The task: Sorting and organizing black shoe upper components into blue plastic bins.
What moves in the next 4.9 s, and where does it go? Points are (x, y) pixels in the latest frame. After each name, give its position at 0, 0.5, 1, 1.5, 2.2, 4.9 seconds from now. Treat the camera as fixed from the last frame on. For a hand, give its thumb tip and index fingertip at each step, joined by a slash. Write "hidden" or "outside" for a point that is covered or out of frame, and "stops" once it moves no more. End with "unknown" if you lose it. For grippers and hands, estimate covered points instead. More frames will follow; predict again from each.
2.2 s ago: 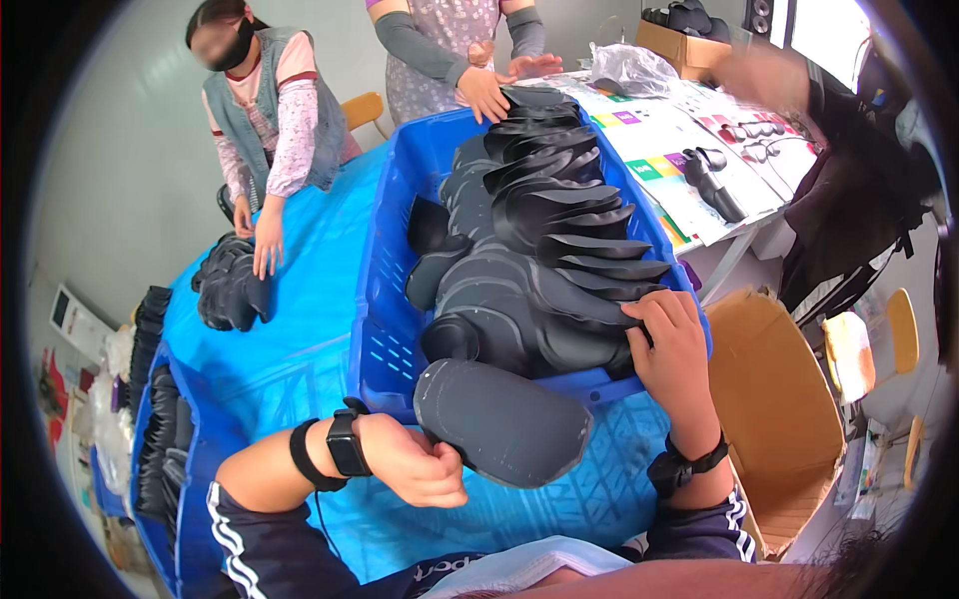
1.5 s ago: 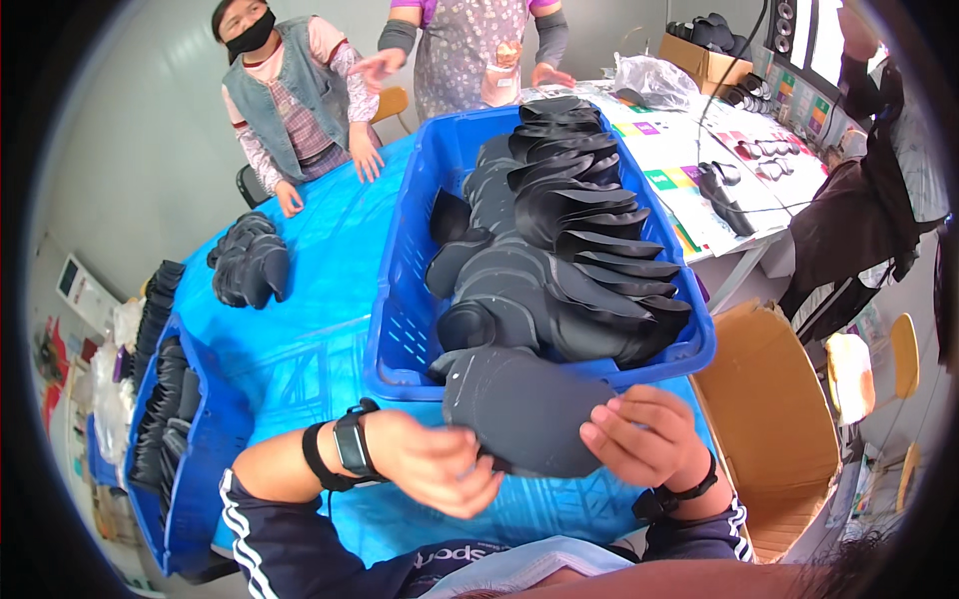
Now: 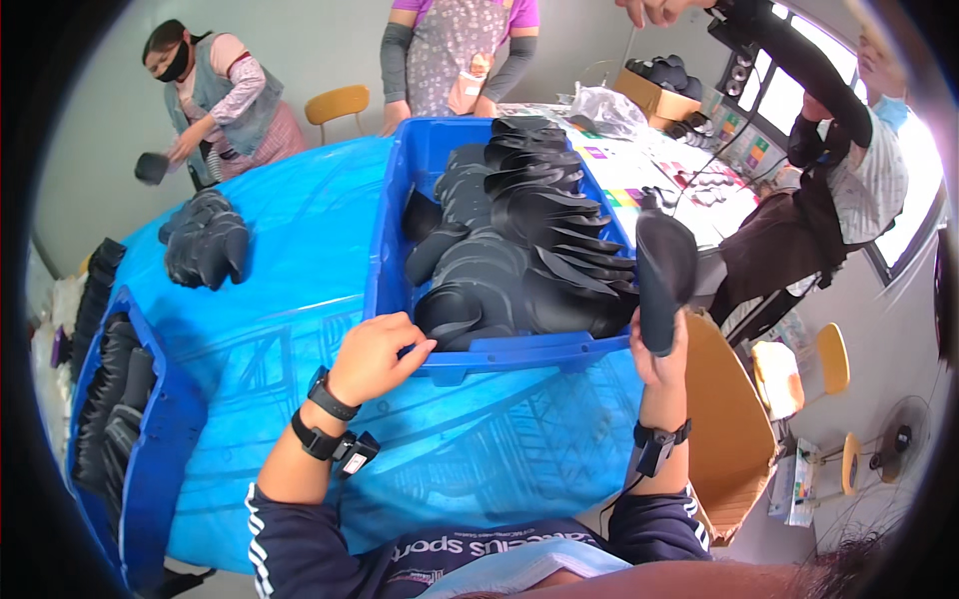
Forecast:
black rounded shoe upper piece: (664, 274) (572, 339) (585, 336) (561, 254) (539, 284) (559, 286)
left hand: (428, 344)/(421, 342) (504, 372)/(511, 337) (510, 385)/(515, 350) (264, 305)/(299, 370) (289, 496)/(296, 500) unknown
right hand: (656, 312)/(646, 298) (588, 340)/(560, 353) (606, 369)/(615, 339) (587, 289)/(588, 267) (584, 308)/(595, 318) (598, 353)/(610, 316)

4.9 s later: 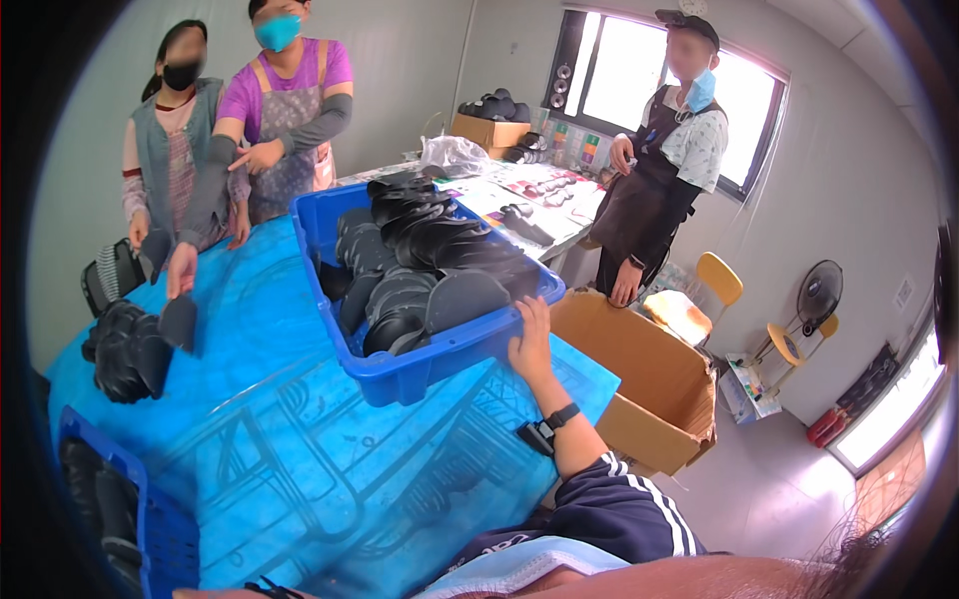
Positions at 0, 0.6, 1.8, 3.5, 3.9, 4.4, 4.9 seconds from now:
right hand: (520, 335)/(519, 300) (521, 335)/(520, 300) (520, 343)/(528, 324) stops

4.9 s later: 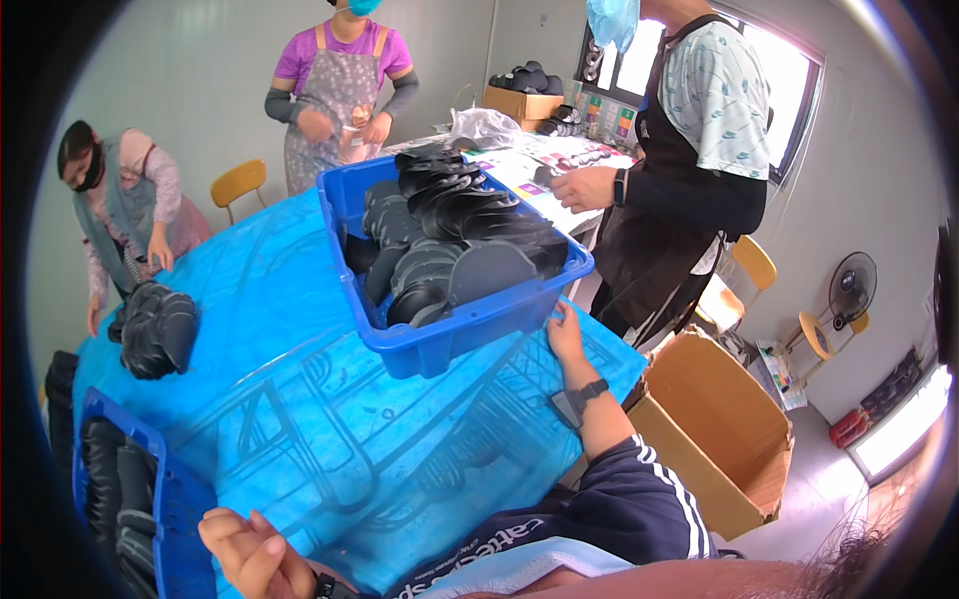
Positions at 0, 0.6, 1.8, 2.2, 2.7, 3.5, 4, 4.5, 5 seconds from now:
left hand: (252, 512)/(259, 526) (268, 514)/(280, 529) (282, 512)/(301, 529) (284, 519)/(298, 539) (270, 526)/(225, 531) (354, 508)/(362, 489) (350, 499)/(349, 493) stops

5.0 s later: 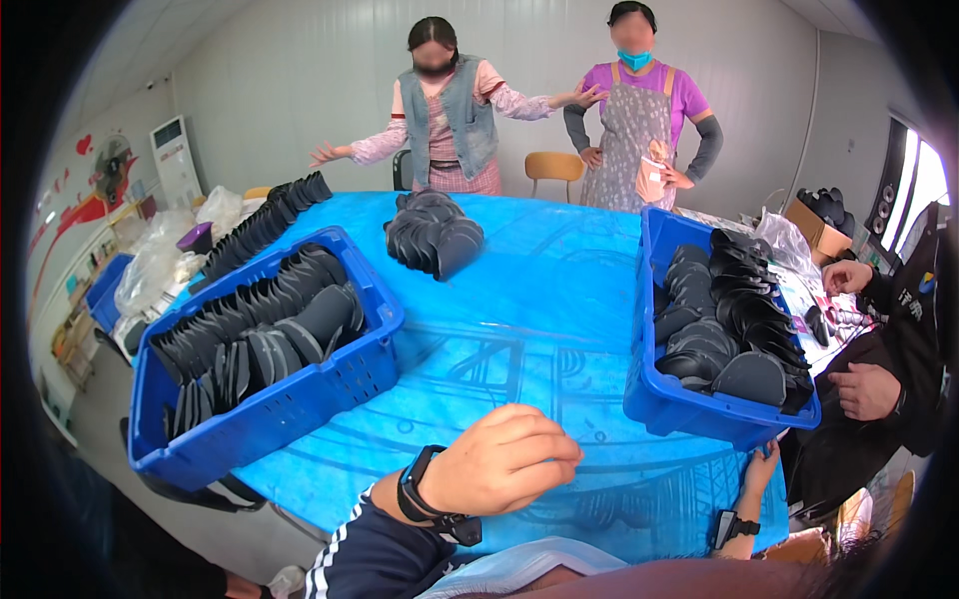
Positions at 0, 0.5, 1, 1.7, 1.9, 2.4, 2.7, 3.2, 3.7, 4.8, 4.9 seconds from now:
blue plastic bin of shoe pieces: (264, 353) (264, 353) (264, 353) (264, 353) (264, 353) (261, 352) (262, 363) (267, 366) (285, 370) stops
left hand: (563, 470)/(566, 465) (549, 472)/(567, 466) (550, 470)/(573, 470) (548, 477)/(573, 477) (559, 436)/(584, 420) (376, 347)/(363, 336) (386, 385)/(372, 377) (396, 386)/(385, 361) (355, 311)/(358, 314) (305, 241)/(310, 279) (324, 278)/(325, 283)
right hand: (758, 448)/(772, 433) (758, 447)/(772, 433) (759, 448)/(772, 434) (758, 445)/(773, 432) (757, 444)/(772, 430) (747, 463)/(758, 452) (666, 470)/(666, 446) (449, 408)/(430, 369) (433, 410)/(424, 388) stops

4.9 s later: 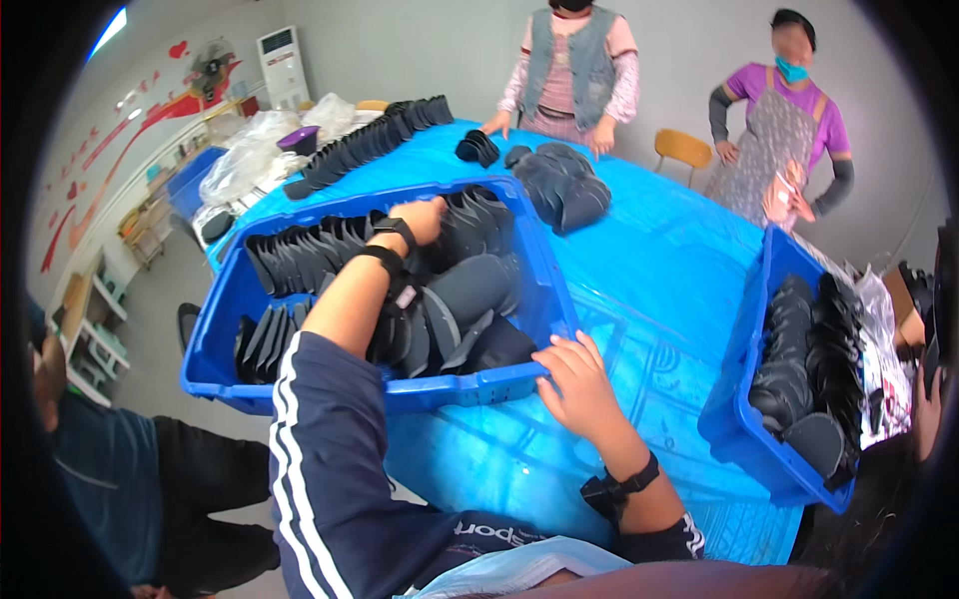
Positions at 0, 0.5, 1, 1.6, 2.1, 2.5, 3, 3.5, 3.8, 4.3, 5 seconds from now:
stack of black shoe upper pieces: (470, 289) (470, 289) (509, 287) (480, 272) (352, 227) (328, 218) (364, 231) (384, 238) (392, 240) (392, 242) (399, 243)
small stack of speckled black shoe pieces: hidden hidden hidden (492, 289) (492, 289) (485, 298) (488, 279) (487, 279) (482, 280) (478, 277) (472, 251)
left hand: (441, 207)/(439, 212) (448, 202)/(450, 191) (486, 303)/(471, 239) (444, 281)/(461, 225) (401, 257)/(409, 186) (401, 245)/(407, 172) (415, 253)/(424, 192) (415, 250)/(421, 198) stops

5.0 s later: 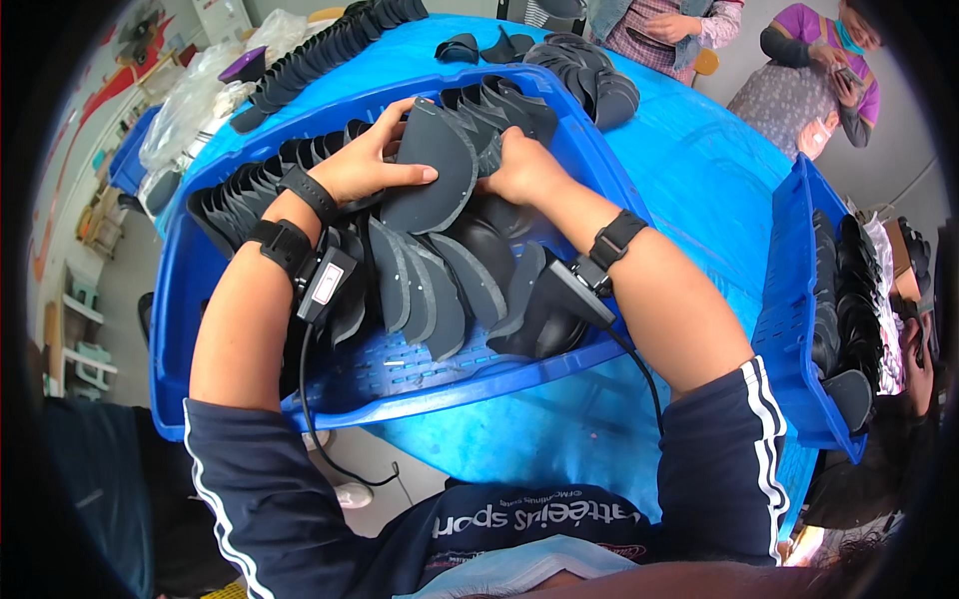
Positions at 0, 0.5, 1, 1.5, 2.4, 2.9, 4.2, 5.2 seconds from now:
stack of black shoe upper pieces: (432, 169) (435, 162) (454, 153) (504, 172) (530, 164) stops
small stack of speckled black shoe pieces: (491, 162) (520, 191) (513, 206) (526, 217) (539, 173) stops
dark gray curved shoe piece: (470, 276) (470, 276) (470, 276) (470, 276) (489, 281) (504, 234) (495, 185) (487, 229)
glossy black curved shoe piece: hidden hidden hidden hidden hidden (444, 237) (435, 258) (463, 182)
left hand: (431, 172)/(427, 100) (431, 170)/(429, 92) (459, 177)/(439, 88) (480, 219)/(449, 230) (436, 213)/(423, 212) (437, 249)/(443, 222) (400, 247)/(401, 236) (454, 252)/(427, 252)
right hand: (472, 186)/(511, 140) (509, 175)/(538, 134) (461, 152)/(462, 128) (496, 156)/(509, 135) (442, 248)/(467, 229) (546, 214)/(535, 193) (476, 204)/(483, 170) (483, 157)/(494, 158)

